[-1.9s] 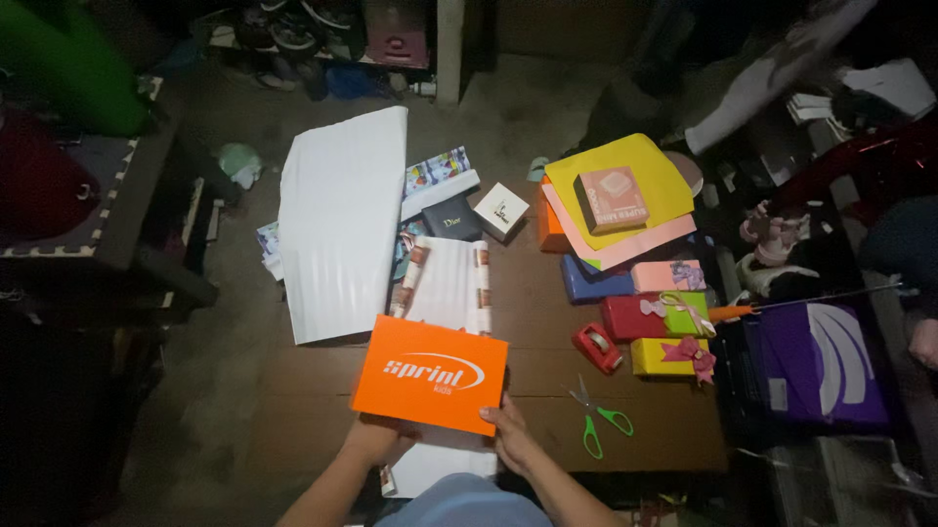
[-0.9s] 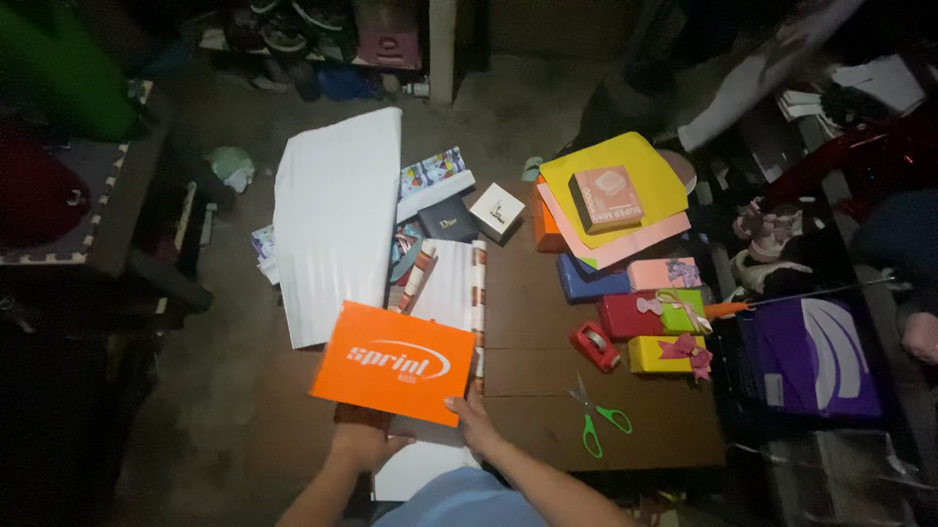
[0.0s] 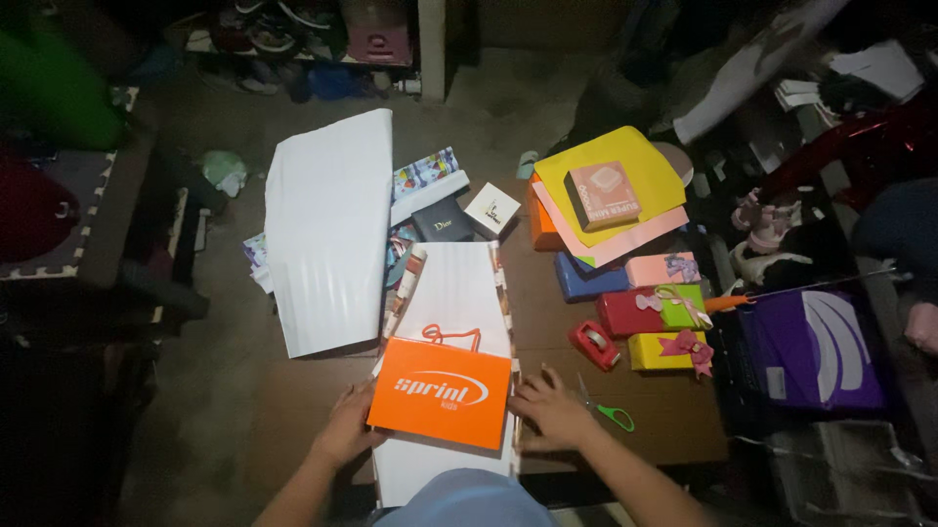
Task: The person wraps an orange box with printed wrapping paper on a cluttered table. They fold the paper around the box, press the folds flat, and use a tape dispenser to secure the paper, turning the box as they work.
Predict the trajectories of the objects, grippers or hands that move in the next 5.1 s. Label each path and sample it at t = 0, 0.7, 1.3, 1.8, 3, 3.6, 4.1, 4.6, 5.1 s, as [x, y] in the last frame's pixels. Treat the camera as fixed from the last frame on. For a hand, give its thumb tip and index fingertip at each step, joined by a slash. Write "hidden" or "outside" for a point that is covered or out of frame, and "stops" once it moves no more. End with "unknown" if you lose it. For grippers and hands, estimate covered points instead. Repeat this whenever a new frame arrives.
orange Sprint shoebox: [441, 392] [448, 393] [452, 394] [457, 384] [450, 389] [460, 399] [454, 404] stops
left hand: [388, 434]/[392, 387] [384, 435]/[387, 379] [418, 454]/[445, 353] [426, 443]/[450, 343] [415, 388]/[401, 340] [404, 432]/[413, 366] [412, 442]/[429, 374] [420, 456]/[444, 371] [425, 467]/[440, 377]
right hand: [518, 450]/[514, 403] [528, 373]/[528, 346] [525, 380]/[517, 356] [515, 397]/[512, 352] [492, 400]/[500, 350] [498, 436]/[507, 360] [492, 440]/[479, 379] [476, 400]/[475, 388] [486, 411]/[473, 394]

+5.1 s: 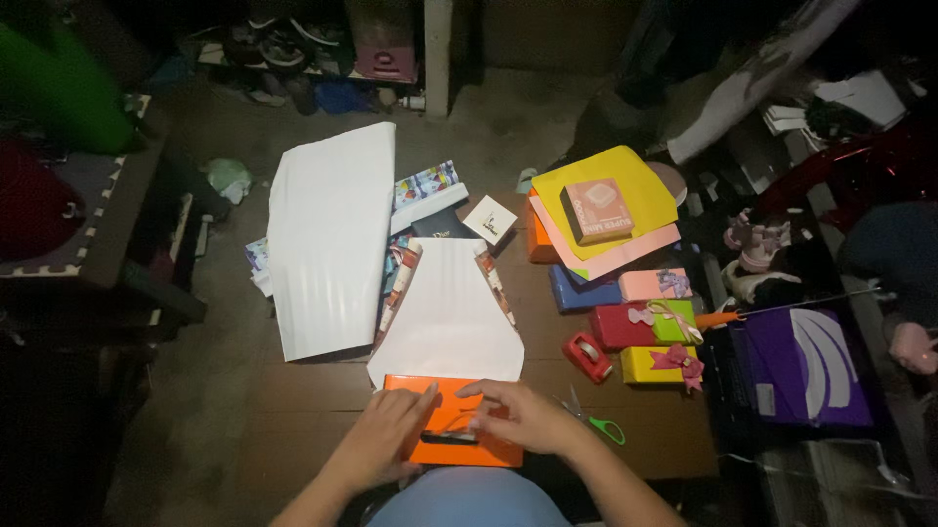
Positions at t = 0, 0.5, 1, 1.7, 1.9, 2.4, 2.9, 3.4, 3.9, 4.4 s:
orange Sprint shoebox: [451, 420] [451, 429] [449, 442] [456, 433] [458, 428] [446, 414] [450, 374] [450, 365] [450, 364] [454, 346]
brown printed wrapping paper with white back: [447, 329] [447, 329] [447, 329] [447, 329] [447, 329] [447, 329] [446, 300] [448, 303] [447, 305] [441, 436]
left hand: [417, 476]/[435, 386] [417, 471]/[433, 413] [413, 485]/[426, 445] [414, 453]/[431, 385] [418, 438]/[432, 370] [414, 415]/[394, 349] [401, 440]/[386, 388] [400, 446]/[384, 387] [395, 448]/[386, 399] [363, 494]/[380, 475]
right hand: [480, 421]/[467, 404] [478, 411]/[470, 406] [462, 398]/[467, 389] [488, 475]/[464, 386] [482, 445]/[472, 369] [481, 439]/[464, 363] [482, 361]/[465, 326] [477, 355]/[471, 336] [477, 345]/[497, 308] [495, 490]/[484, 479]

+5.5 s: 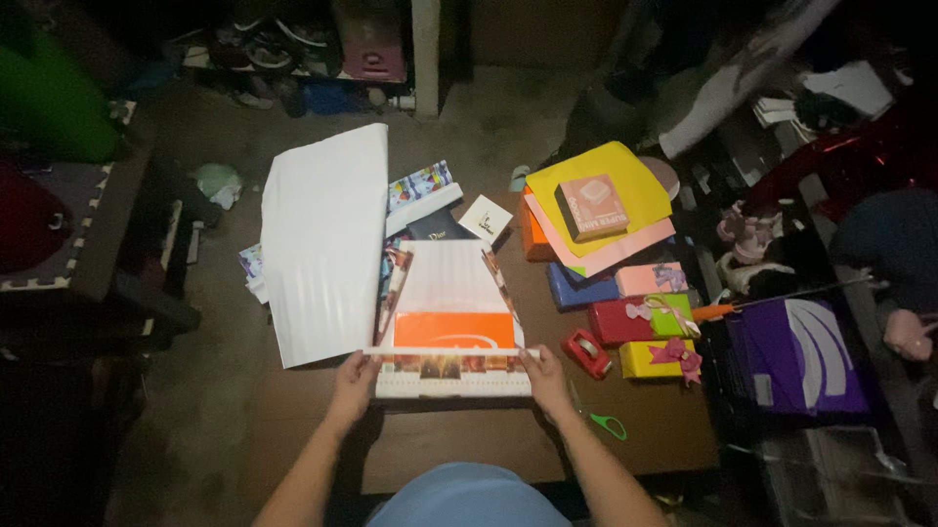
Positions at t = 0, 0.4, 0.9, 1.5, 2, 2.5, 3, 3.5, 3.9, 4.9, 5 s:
orange Sprint shoebox: [454, 334] [463, 363] [464, 346] stops
brown printed wrapping paper with white back: [450, 372] [457, 411] [456, 399] [469, 394] [474, 393] [475, 396] [478, 396] [469, 400] [466, 397] [443, 397] [443, 397]
left hand: [381, 350]/[384, 349] [384, 394]/[393, 397] [376, 382]/[386, 384] [462, 420]/[477, 381] [459, 419]/[474, 384] [463, 419]/[475, 391] [468, 404]/[465, 362] [466, 407]/[452, 350] [456, 389]/[433, 346] [407, 313]/[401, 302] [391, 314]/[389, 310]
right hand: [520, 349]/[519, 354] [528, 387]/[532, 391] [521, 361]/[525, 370] [520, 358]/[524, 367] [491, 296]/[494, 294] [488, 296]/[493, 280] [481, 301]/[484, 285] [515, 300]/[508, 298] [517, 322]/[511, 302] [491, 384]/[490, 362] [491, 382]/[492, 360]

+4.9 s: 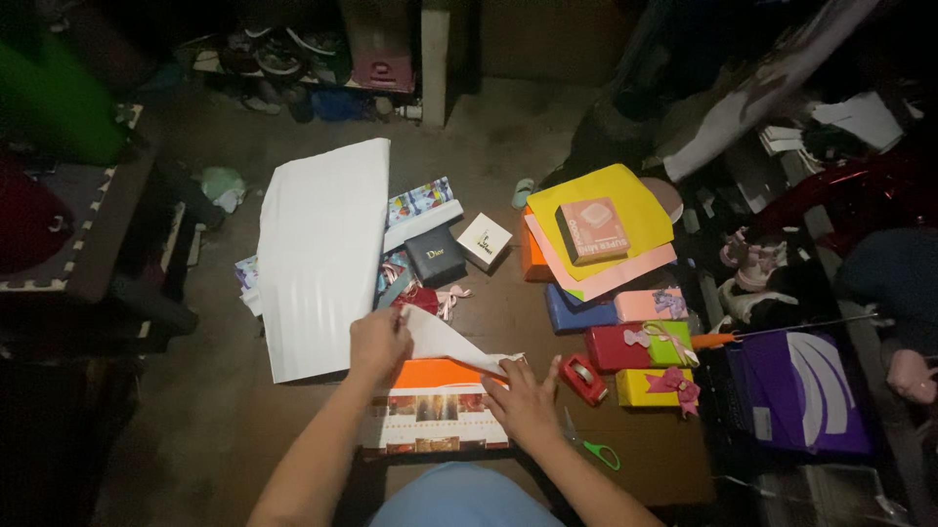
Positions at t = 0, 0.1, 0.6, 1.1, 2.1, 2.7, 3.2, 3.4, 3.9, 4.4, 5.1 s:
brown printed wrapping paper with white back: [437, 413] [436, 413] [456, 411] [459, 413] [451, 411] [450, 410] [451, 407] [450, 408] [462, 406] [460, 407] [453, 387]
red tape dispenser: [583, 379] [583, 379] [583, 379] [575, 376] [581, 376] [581, 376] [581, 376] [581, 376] [581, 376] [573, 372] [454, 418]
left hand: [403, 326]/[398, 315] [388, 327]/[386, 322] [433, 409]/[435, 382] [432, 410]/[425, 391] [406, 408]/[396, 379] [390, 388]/[381, 380] [392, 383]/[382, 383] [394, 382]/[384, 381] [444, 419]/[449, 399] [439, 422]/[445, 399] [435, 426]/[439, 384]
right hand: [486, 401]/[486, 379] [486, 400]/[487, 377] [486, 390]/[509, 321] [572, 392]/[579, 379] [505, 398]/[518, 394] [507, 390]/[519, 386] [510, 389]/[522, 388] [509, 388]/[520, 388] [506, 385]/[518, 384] [564, 387]/[581, 352] [461, 438]/[450, 394]

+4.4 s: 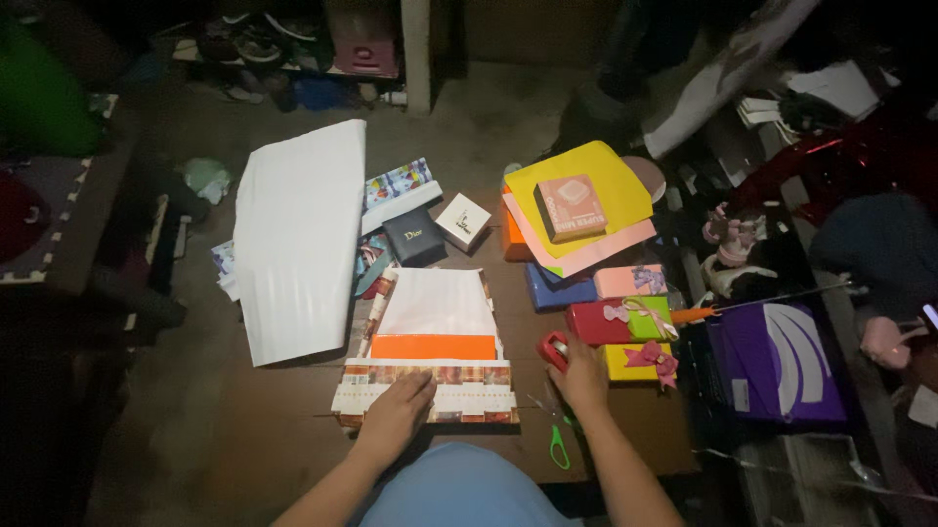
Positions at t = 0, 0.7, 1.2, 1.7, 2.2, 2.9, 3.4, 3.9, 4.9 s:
brown printed wrapping paper with white back: [443, 388] [422, 373] stops
red tape dispenser: [558, 353] [437, 399] [445, 396] stops
left hand: [426, 405]/[432, 383] [421, 409]/[425, 368] [436, 424]/[431, 375] [437, 425]/[431, 378] [439, 425]/[432, 377] [440, 420]/[433, 364] stops
right hand: [551, 369]/[568, 333] [447, 419]/[435, 377] [466, 388]/[469, 386] [499, 391]/[500, 393] [495, 393]/[499, 402] [487, 340]/[488, 338] [480, 357]/[487, 361] [482, 355]/[490, 356] [465, 387]/[469, 389]

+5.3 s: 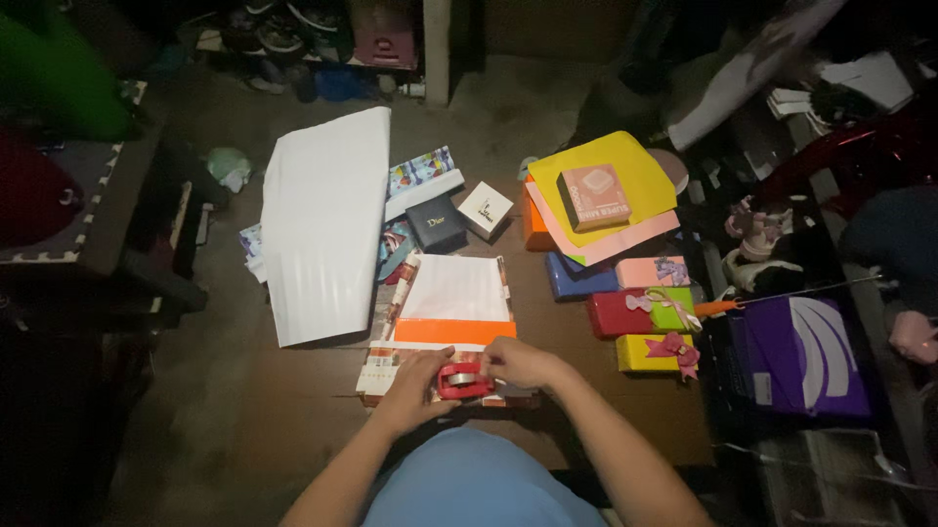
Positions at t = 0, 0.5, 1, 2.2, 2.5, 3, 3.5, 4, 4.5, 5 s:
left hand: [452, 407]/[449, 353] [454, 407]/[450, 356] [459, 408]/[453, 359] [433, 410]/[421, 362] [434, 409]/[420, 362] [435, 407]/[420, 357] [442, 404]/[424, 346] [455, 410]/[448, 364] stops
right hand: [485, 373]/[485, 373] [506, 374]/[510, 379] [453, 337]/[455, 338] [418, 342]/[428, 343] [414, 343]/[428, 343] [453, 335]/[462, 322] [483, 364]/[483, 361] [483, 376]/[491, 373] [513, 372]/[514, 375] [513, 365]/[517, 371]

